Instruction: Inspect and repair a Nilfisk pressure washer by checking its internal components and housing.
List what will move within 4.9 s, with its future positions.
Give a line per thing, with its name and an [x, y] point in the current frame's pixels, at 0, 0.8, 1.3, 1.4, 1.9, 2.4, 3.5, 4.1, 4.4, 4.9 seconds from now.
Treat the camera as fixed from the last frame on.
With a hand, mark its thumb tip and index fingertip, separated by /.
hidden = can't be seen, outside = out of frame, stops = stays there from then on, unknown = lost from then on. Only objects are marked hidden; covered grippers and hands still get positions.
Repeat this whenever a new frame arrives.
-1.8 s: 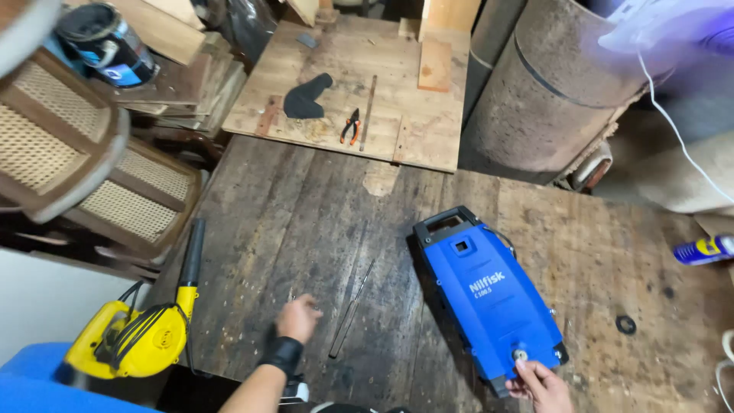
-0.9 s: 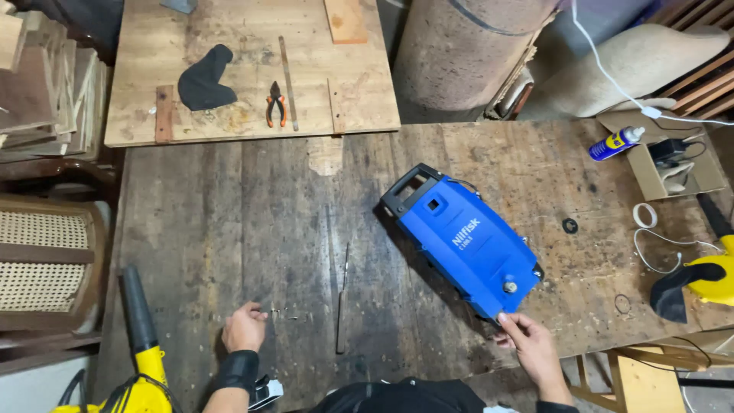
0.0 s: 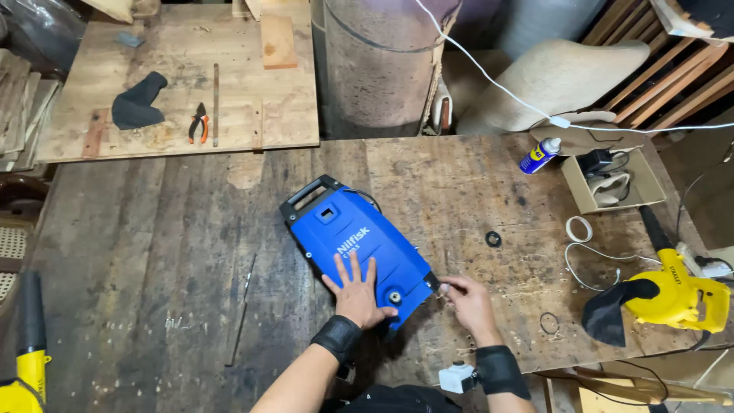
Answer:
left hand: [397, 317]/[374, 259] [406, 294]/[377, 255] stops
right hand: [443, 287]/[442, 279] [447, 281]/[442, 278] [431, 287]/[430, 282] [432, 284]/[433, 283] [431, 286]/[445, 284] [441, 280]/[432, 281] [434, 274]/[428, 273] [434, 284]/[432, 274] [441, 271]/[433, 278] [425, 277]/[426, 282]

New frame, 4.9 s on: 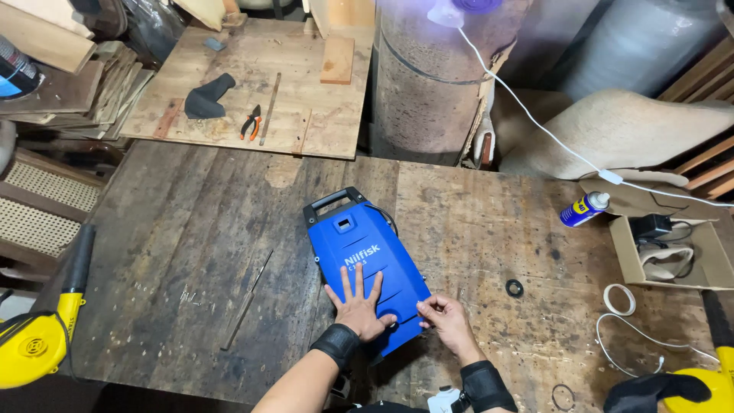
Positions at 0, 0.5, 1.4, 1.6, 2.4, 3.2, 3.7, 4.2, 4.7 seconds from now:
right hand: [420, 304]/[420, 310] [422, 310]/[421, 311] [431, 302]/[424, 302] [426, 307]/[424, 306] [427, 305]/[423, 309] [432, 301]/[423, 302] [438, 304]/[425, 298] [433, 301]/[426, 296] [428, 307]/[424, 296]

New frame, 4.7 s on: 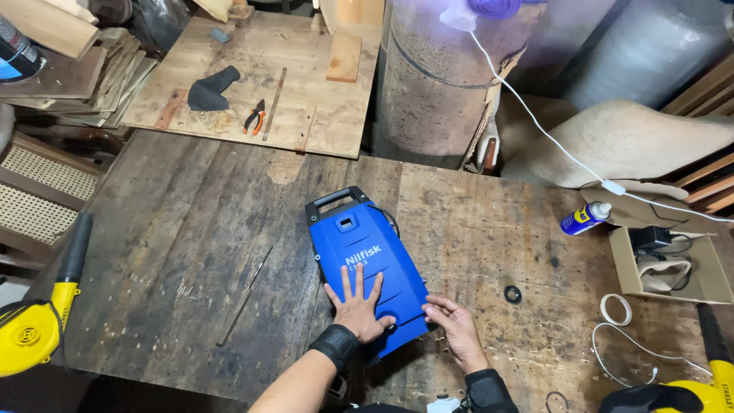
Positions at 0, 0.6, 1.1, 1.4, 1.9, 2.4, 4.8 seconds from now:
small metal hex key: hidden hidden [429, 307] [430, 311] [444, 324] [470, 345] hidden
left hand: [396, 322]/[377, 273] [396, 321]/[378, 273] [395, 320]/[377, 271] [394, 320]/[377, 271] [397, 319]/[380, 271] [422, 321]/[433, 300] [165, 277]/[169, 266]
right hand: [429, 309]/[425, 298] [426, 305]/[421, 300] [438, 304]/[429, 294] [436, 299]/[429, 294] [453, 317]/[451, 306] [480, 346]/[477, 337] [468, 366]/[474, 356]

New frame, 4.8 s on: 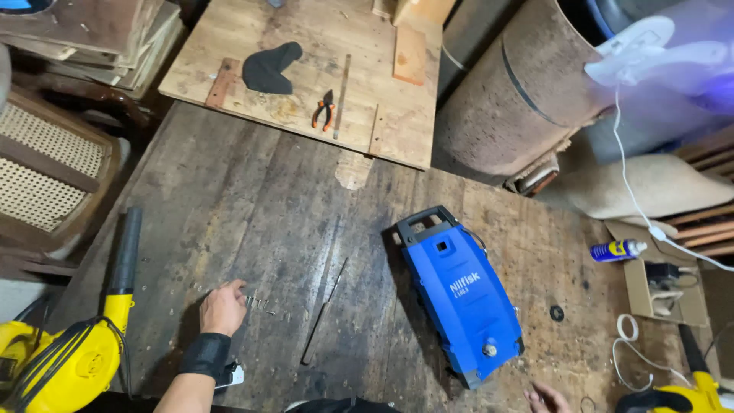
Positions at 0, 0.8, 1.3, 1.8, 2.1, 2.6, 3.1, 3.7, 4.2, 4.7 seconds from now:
blue Nilfisk pressure washer: [461, 294] [459, 294] [456, 313] [471, 335] [479, 337] stops
small metal hex key: hidden hidden [526, 393] [509, 390] [504, 391] [510, 391] [507, 397] [507, 392] stops
left hand: [245, 296]/[246, 283] [492, 362]/[493, 352] [450, 375]/[450, 372] [463, 380]/[485, 322] [459, 392]/[486, 316] stops
right hand: [529, 385]/[533, 376] [540, 393]/[542, 379] [529, 397]/[525, 388] [517, 385]/[515, 374] [513, 389]/[512, 382] [517, 393]/[517, 386] [505, 412]/[506, 409] [511, 392]/[507, 390] [502, 401]/[503, 389] [514, 404]/[505, 392]

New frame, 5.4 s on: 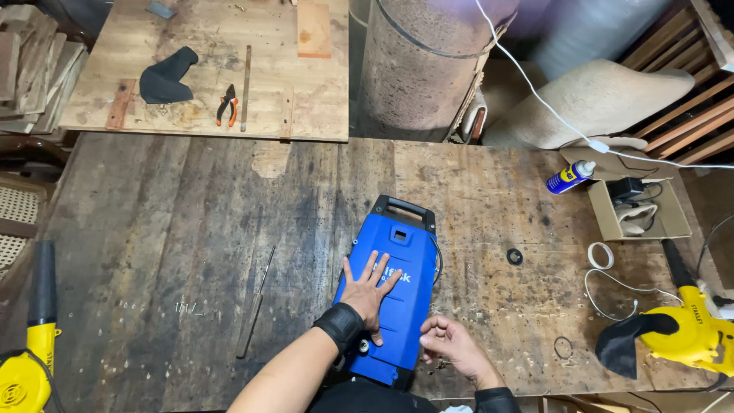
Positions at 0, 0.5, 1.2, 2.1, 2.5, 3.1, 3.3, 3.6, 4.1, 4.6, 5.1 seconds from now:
right hand: [424, 337]/[422, 333] [439, 335]/[426, 328] [435, 331]/[425, 322] [439, 326]/[427, 323] [445, 315]/[429, 313] [433, 332]/[425, 317] [440, 326]/[429, 318] [437, 321]/[426, 320] [443, 316]/[427, 319] [436, 325]/[426, 319] [443, 311]/[428, 319]

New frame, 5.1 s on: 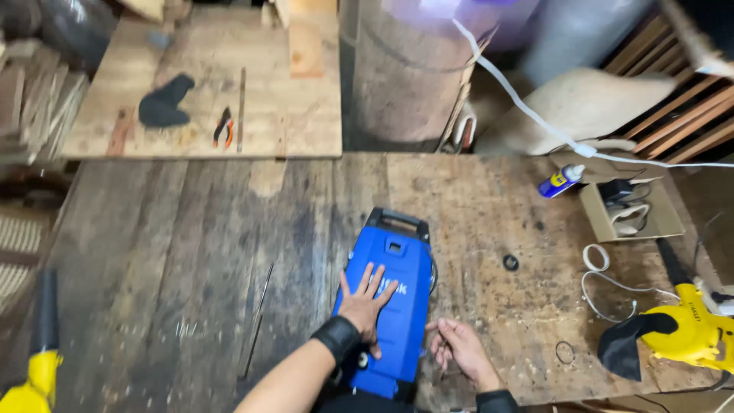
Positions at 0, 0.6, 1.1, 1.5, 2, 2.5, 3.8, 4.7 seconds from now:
blue Nilfisk pressure washer: [383, 301] [389, 290] [395, 287] [390, 290] [390, 290] [390, 308] [383, 275] [383, 275]
left hand: [374, 362]/[394, 281] [401, 362]/[422, 300] [410, 350]/[430, 299] [418, 356]/[430, 300] [411, 371]/[413, 327] [360, 372]/[361, 342] [164, 313]/[163, 296] [168, 315]/[164, 298]
right hand: [442, 321]/[427, 330] [449, 352]/[451, 354] [428, 356]/[426, 351] [420, 352]/[422, 348] [438, 364]/[441, 363] [432, 359]/[435, 360] unknown

